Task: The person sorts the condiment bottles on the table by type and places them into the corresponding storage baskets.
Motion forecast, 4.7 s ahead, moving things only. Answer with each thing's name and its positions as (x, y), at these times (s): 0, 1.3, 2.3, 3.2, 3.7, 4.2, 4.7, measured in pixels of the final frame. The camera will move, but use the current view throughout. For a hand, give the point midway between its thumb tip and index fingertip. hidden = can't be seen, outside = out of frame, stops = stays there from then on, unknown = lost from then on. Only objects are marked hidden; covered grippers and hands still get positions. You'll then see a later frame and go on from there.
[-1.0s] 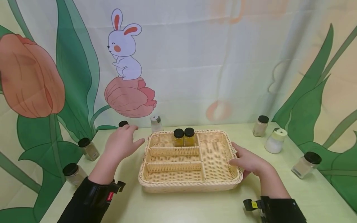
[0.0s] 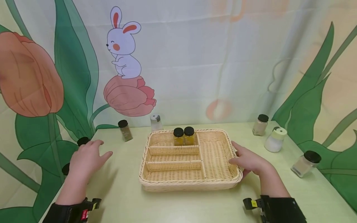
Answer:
black-lidded glass jar of brown spice: (66, 170) (66, 170) (80, 175) (85, 168) (90, 160) (99, 152) (109, 145)
left hand: (110, 147) (87, 159) (80, 162) (86, 156) (97, 146) (105, 138) (114, 132)

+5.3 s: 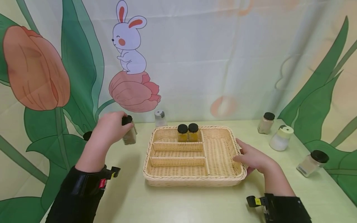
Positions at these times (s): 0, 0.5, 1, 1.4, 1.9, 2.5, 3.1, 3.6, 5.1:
black-lidded glass jar of brown spice: (129, 131) (141, 130) (158, 130) (166, 133) (173, 134) (180, 135) (187, 140) (192, 144) (198, 150)
left hand: (132, 122) (145, 122) (162, 122) (170, 125) (175, 125) (183, 126) (191, 131) (196, 134) (201, 141)

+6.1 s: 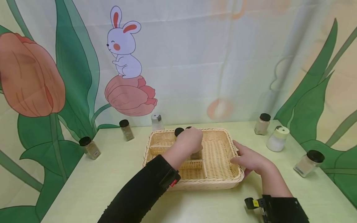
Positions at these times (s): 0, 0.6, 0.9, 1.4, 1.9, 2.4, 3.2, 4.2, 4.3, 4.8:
left hand: (198, 145) (198, 146) (196, 142) (185, 128) (175, 120) (162, 115) (140, 116) (124, 124) (122, 125) (114, 131)

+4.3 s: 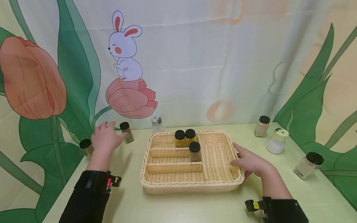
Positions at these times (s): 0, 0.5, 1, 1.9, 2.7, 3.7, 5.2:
black-lidded labeled jar of brown spice: (88, 149) (88, 149) (90, 150) (94, 153) (94, 152) (109, 138) (129, 137)
left hand: (122, 127) (114, 133) (106, 137) (93, 140) (95, 139) (115, 126) (137, 125)

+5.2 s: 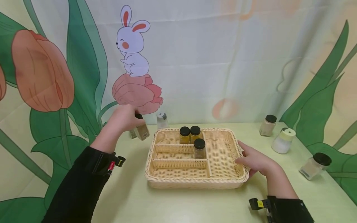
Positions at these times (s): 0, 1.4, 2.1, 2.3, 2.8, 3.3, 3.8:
black-lidded labeled jar of brown spice: (141, 128) (157, 125) (164, 128) (166, 129) (171, 132) (177, 136) (179, 139)
left hand: (143, 120) (158, 119) (165, 123) (167, 124) (172, 127) (177, 130) (179, 133)

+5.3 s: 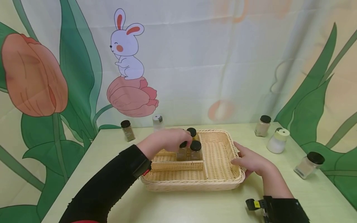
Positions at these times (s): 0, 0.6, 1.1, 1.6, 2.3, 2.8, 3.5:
left hand: (181, 146) (184, 149) (182, 146) (181, 143) (175, 119) (155, 104) (139, 107)

